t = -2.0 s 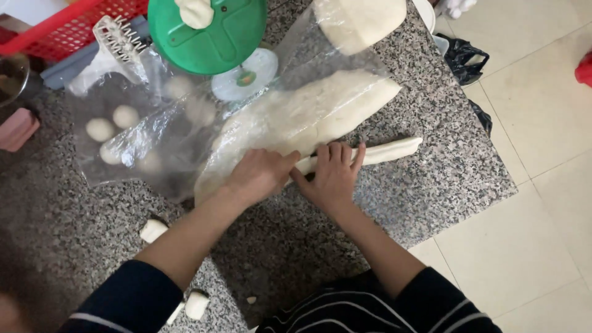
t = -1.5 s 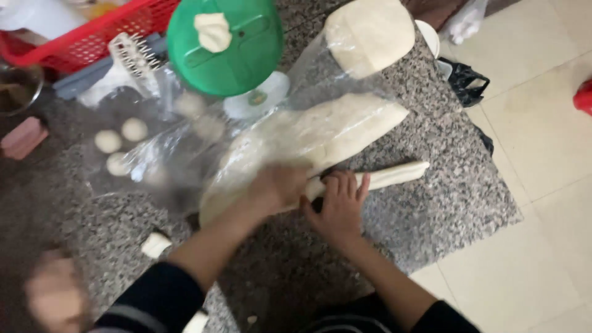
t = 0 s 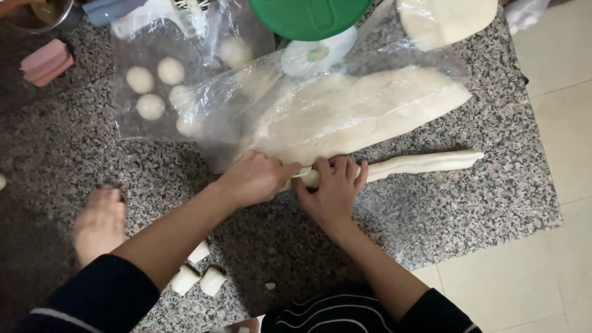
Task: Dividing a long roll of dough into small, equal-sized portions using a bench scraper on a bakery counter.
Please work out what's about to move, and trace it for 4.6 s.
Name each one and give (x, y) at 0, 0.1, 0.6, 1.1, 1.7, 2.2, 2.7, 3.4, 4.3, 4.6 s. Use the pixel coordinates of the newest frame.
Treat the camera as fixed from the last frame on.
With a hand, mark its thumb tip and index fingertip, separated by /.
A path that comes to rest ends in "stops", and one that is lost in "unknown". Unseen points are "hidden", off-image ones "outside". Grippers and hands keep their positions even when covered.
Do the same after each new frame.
pale blue bench scraper: (302, 172) (302, 172) (297, 152) (263, 181) (214, 214) (214, 214) (214, 214) (214, 214) (209, 204) (253, 290)
long dough roll: (365, 172) (366, 172) (359, 177) (353, 175) (362, 174) (375, 178) (399, 223) (399, 223) (399, 223) (403, 217)
clear plastic sheet: (314, 97) (314, 97) (314, 97) (314, 97) (314, 97) (314, 97) (326, 89) (332, 119) (341, 138) (345, 144)
left hand: (286, 178)/(291, 175) (285, 182)/(290, 176) (294, 162)/(291, 141) (250, 192)/(256, 185) (282, 236)/(273, 211) (332, 238)/(316, 229) (250, 187)/(179, 176) (221, 172)/(194, 170) (213, 224)/(208, 216) (274, 309)/(252, 292)
right hand: (298, 176)/(316, 172) (297, 177)/(316, 172) (299, 209)/(314, 182) (268, 214)/(273, 183) (385, 199)/(389, 169) (434, 197)/(420, 173) (465, 82)/(488, 46) (469, 104)/(497, 91) (378, 184)/(381, 146) (319, 275)/(301, 242)

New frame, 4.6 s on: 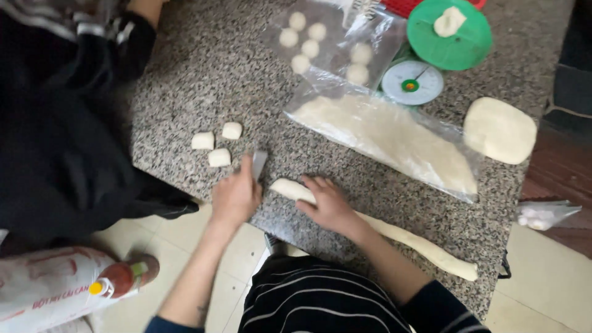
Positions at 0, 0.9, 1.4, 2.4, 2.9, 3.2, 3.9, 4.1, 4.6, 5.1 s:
pale blue bench scraper: (258, 164) (297, 187) (299, 183) (255, 213) (224, 216) (226, 212) (283, 196) (291, 184) (313, 190) (286, 213)
long dough roll: (375, 225) (379, 227) (384, 229) (389, 231) (389, 231) (389, 231) (392, 229) (386, 228) (394, 228) (398, 232)
small folded dough piece: (450, 21) (450, 21) (450, 21) (443, 18) (251, 203) (246, 151) (242, 133) stops
left hand: (258, 187)/(254, 167) (288, 211)/(293, 195) (294, 200)/(299, 185) (257, 228)/(246, 219) (231, 229)/(221, 222) (231, 227)/(223, 220) (289, 214)/(281, 205) (292, 207)/(285, 189) (311, 216)/(312, 199) (276, 235)/(279, 222)
right hand: (297, 203)/(301, 178) (297, 201)/(300, 192) (297, 204)/(297, 187) (436, 22)/(461, 8) (249, 205)/(244, 192) (241, 162)/(239, 150) (305, 199)/(309, 181) (312, 209)/(312, 191) (313, 209)/(313, 199) (297, 206)/(293, 184)

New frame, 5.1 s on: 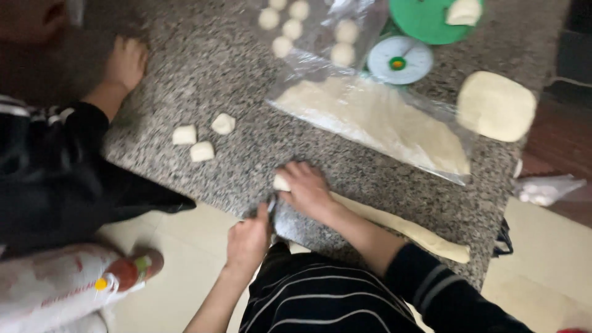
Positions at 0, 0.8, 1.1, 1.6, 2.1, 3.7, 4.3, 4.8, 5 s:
pale blue bench scraper: (271, 204) (268, 183) (268, 181) (289, 186) (316, 189) (318, 187) (284, 201) (272, 201) (265, 199)
long dough roll: (384, 218) (384, 218) (384, 218) (390, 221) (394, 223) (400, 222) stops
small dough piece: (463, 12) (450, 18) outside (233, 96) stops
small dough piece: (281, 182) outside outside outside hidden hidden (307, 174) (236, 52) (203, 98)
left hand: (262, 227)/(264, 213) (262, 202)/(259, 181) (257, 205)/(262, 181) (291, 208)/(283, 191) (317, 218)/(312, 196) (294, 200)/(318, 183) (267, 210)/(275, 203) (259, 213)/(265, 205) (258, 209)/(260, 205)
right hand: (282, 196)/(277, 174) (440, 23)/(456, 4) outside (304, 197)/(305, 173) (318, 199)/(316, 189) unknown

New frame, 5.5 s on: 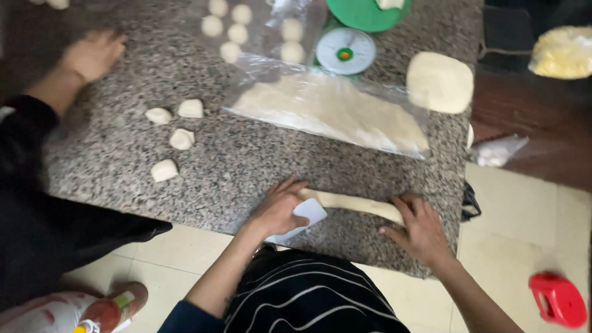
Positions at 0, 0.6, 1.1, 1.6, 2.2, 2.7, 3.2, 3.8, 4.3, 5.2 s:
pale blue bench scraper: (303, 217) (284, 186) (248, 167) (266, 170) (261, 183) (237, 185) (237, 184) (235, 183) (260, 167) (264, 199)
long dough roll: (352, 203) (329, 190) (330, 188) (333, 186) (335, 187) (325, 186) (325, 186) (325, 186) (339, 187) (347, 187)
small dough piece: (390, 3) (390, 3) (390, 3) (390, 3) (390, 3) (390, 3) outside (156, 127) stops
small dough piece: hidden hidden hidden (249, 169) (249, 169) (293, 91) outside stops
left hand: (310, 221)/(310, 202) (282, 198)/(279, 187) (250, 190)/(244, 170) (265, 196)/(262, 179) (259, 200)/(257, 184) (238, 205)/(232, 191) (236, 204)/(228, 185) (240, 205)/(231, 188) (265, 190)/(256, 172) (256, 221)/(258, 205)
right hand: (379, 225)/(389, 195) (350, 202)/(352, 177) (268, 190)/(265, 164) (270, 185)/(269, 178) (264, 186)/(266, 168) (286, 103)/(285, 80) (385, 8)/outside (197, 107)/(197, 83) (289, 189)/(287, 174) (272, 187)/(275, 164)

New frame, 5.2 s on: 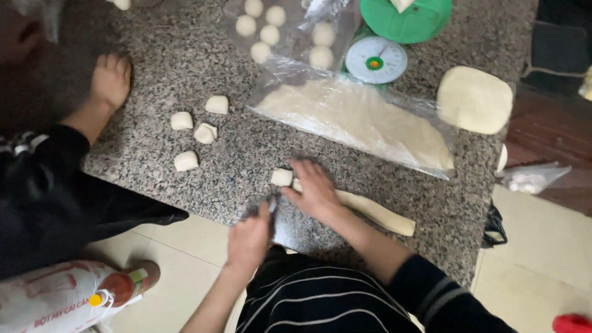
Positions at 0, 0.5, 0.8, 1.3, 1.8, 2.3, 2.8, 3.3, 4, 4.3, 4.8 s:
pale blue bench scraper: (273, 204) (266, 185) (273, 190) (302, 177) (262, 204) (254, 203) (313, 219) (301, 190) (257, 159) (290, 176) (286, 181)
long dough roll: (357, 203) (358, 204) (358, 204) (358, 204) (358, 204) (352, 205) (347, 205) (330, 193) (331, 193) (338, 197) (338, 196)
small dough piece: (401, 5) (401, 5) (367, 50) (323, 107) (278, 166) (154, 148) (154, 148) (154, 148) hidden hidden hidden
small dough piece: (282, 177) (403, 40) (410, 29) (421, 9) stops
left hand: (263, 225)/(267, 210) (251, 203)/(255, 181) (262, 201)/(268, 192) (288, 190)/(296, 182) (248, 213)/(254, 208) (245, 211)/(249, 210) (319, 225)/(322, 204) (298, 198)/(297, 188) (260, 185)/(257, 167) (286, 201)/(284, 182) (278, 197)/(283, 182)
right hand: (282, 194)/(287, 171) (384, 49)/(409, 16) unknown

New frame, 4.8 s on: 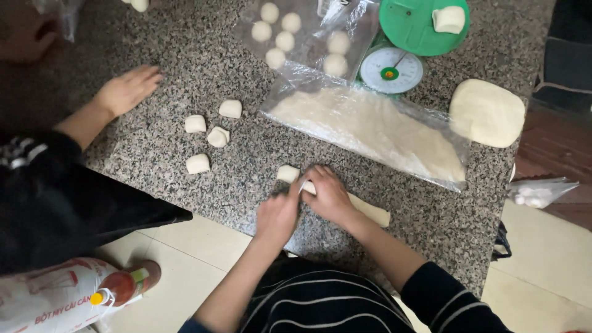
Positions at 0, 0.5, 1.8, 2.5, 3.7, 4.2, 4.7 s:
pale blue bench scraper: (302, 187) (275, 191) (270, 200) (261, 196) (333, 187) (286, 188) (281, 189)
long dough roll: (356, 204) (342, 203) (342, 203) (342, 203) (373, 214) (356, 207) (356, 207)
small dough piece: (449, 19) (449, 19) (289, 176) (194, 102) hidden hidden hidden
small dough piece: (288, 173) (337, 91) (411, 9) (411, 9) (411, 9) (411, 9) hidden
small dough piece: hidden hidden hidden hidden (310, 184) (341, 146) (405, 4)
left hand: (293, 202)/(298, 188) (270, 213)/(269, 198) (258, 206)/(265, 203) (264, 218)/(259, 202) (323, 201)/(328, 189) (279, 212)/(278, 196) (271, 214)/(273, 193)
right hand: (302, 193)/(304, 179) (331, 97)/(335, 82) (285, 184)/(290, 174) (249, 130)/(257, 102) (325, 207)/(325, 190) (331, 155)/(334, 139) (396, 9)/outside

